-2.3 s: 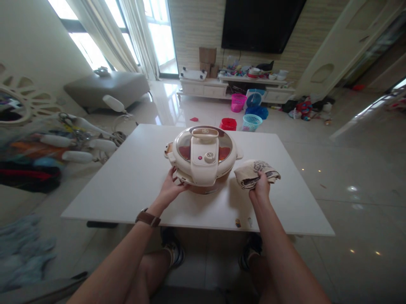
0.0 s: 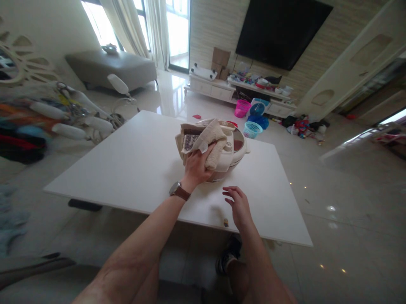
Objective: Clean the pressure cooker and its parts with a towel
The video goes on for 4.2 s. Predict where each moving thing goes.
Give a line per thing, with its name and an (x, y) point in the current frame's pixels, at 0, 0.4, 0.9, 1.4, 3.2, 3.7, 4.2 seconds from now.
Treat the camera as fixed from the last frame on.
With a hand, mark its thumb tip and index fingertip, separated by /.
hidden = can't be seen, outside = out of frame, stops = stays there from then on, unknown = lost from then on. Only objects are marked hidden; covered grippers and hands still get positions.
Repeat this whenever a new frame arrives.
beige patterned towel: (202, 142) (196, 140) (199, 139) (176, 145) (207, 184) (210, 194) (164, 145)
left hand: (213, 167)/(216, 144) (207, 155)/(204, 142) (210, 155)/(209, 144) (177, 149)/(175, 146) (218, 187)/(216, 181) (200, 177)/(209, 178) (170, 151)/(172, 148)
right hand: (229, 190)/(226, 190) (228, 181)/(228, 180) (223, 181)/(223, 179) (229, 181)/(229, 179) (240, 174)/(241, 173) (257, 176)/(258, 176) (249, 175)/(249, 174)

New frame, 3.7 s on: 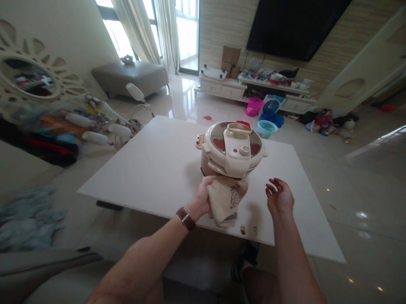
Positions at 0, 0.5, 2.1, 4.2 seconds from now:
beige patterned towel: (225, 199) (179, 150) (199, 164) hidden
left hand: (215, 181)/(224, 182) (184, 155)/(186, 152) (203, 162)/(203, 157) unknown
right hand: (277, 181)/(276, 180) (267, 179)/(267, 178) (260, 181)/(260, 180) (243, 172)/(243, 178)

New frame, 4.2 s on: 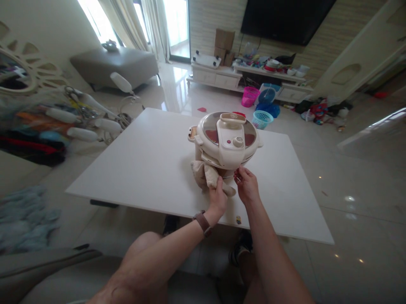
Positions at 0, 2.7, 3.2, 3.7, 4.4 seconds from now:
cream and brown pressure cooker: (226, 144) (234, 151) stops
beige patterned towel: hidden (191, 162) (191, 157) (167, 148) (201, 178)
right hand: (238, 164)/(238, 170) (230, 178)/(229, 184) (222, 172)/(219, 180) (237, 175)/(233, 183) (217, 203)/(202, 184)

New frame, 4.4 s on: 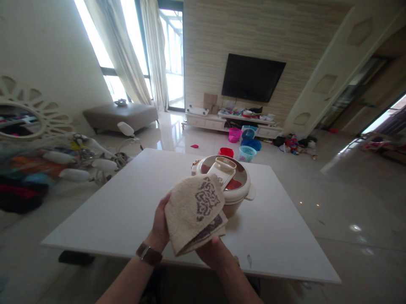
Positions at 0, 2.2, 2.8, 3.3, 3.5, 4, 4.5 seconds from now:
beige patterned towel: (195, 212) (255, 209) (246, 215) (207, 221) (222, 218) (261, 210) (263, 208)
left hand: (173, 193)/(184, 190) (190, 194)/(190, 194) (188, 198)/(187, 198) (181, 194)/(176, 193) (178, 195)/(174, 194) (187, 192)/(188, 195) (194, 195)/(195, 200)
right hand: (210, 236)/(196, 218) (244, 206)/(247, 203) (241, 213)/(243, 210) (216, 215)/(214, 207) unknown

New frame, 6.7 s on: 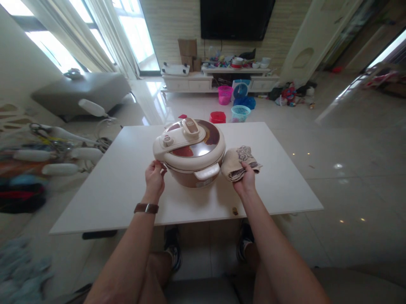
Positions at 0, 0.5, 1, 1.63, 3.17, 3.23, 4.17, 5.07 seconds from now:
cream and brown pressure cooker: (193, 151) (192, 150) (192, 150) (210, 144) stops
beige patterned towel: (240, 162) (238, 163) (219, 183) (233, 180) (199, 191) (197, 190) (193, 141) (192, 172)
left hand: (161, 156)/(160, 165) (157, 155)/(161, 159) (157, 156)/(164, 157) (182, 151)/(186, 154) (182, 179)/(196, 179) (182, 183)/(194, 179) (206, 163)/(197, 148) (202, 175)/(198, 169)
right hand: (240, 162)/(241, 155) (237, 163)/(237, 157) (225, 175)/(225, 168) (240, 176)/(237, 170) unknown

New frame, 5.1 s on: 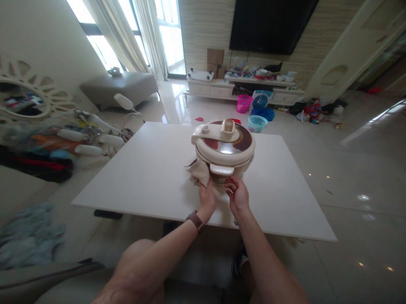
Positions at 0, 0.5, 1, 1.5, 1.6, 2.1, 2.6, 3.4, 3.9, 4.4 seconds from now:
beige patterned towel: (200, 173) (190, 165) (208, 180) (191, 162) (193, 163) (198, 168) (189, 152) (192, 169) (195, 175) (175, 150)
left hand: (209, 178)/(206, 171) (201, 170)/(199, 163) (220, 185)/(219, 179) (203, 167)/(205, 165) (205, 169)/(207, 166) (211, 175)/(213, 173) (200, 162)/(200, 158) (201, 171)/(199, 169) (198, 172)/(198, 170) (169, 154)/(172, 146)
right hand: (233, 179)/(232, 178) (232, 171)/(230, 175) (231, 168)/(229, 176) (223, 170)/(225, 174) (223, 169)/(224, 174) (223, 166)/(221, 174) (224, 169)/(222, 175) (232, 173)/(227, 178) (245, 173)/(241, 175) (224, 175)/(221, 178)

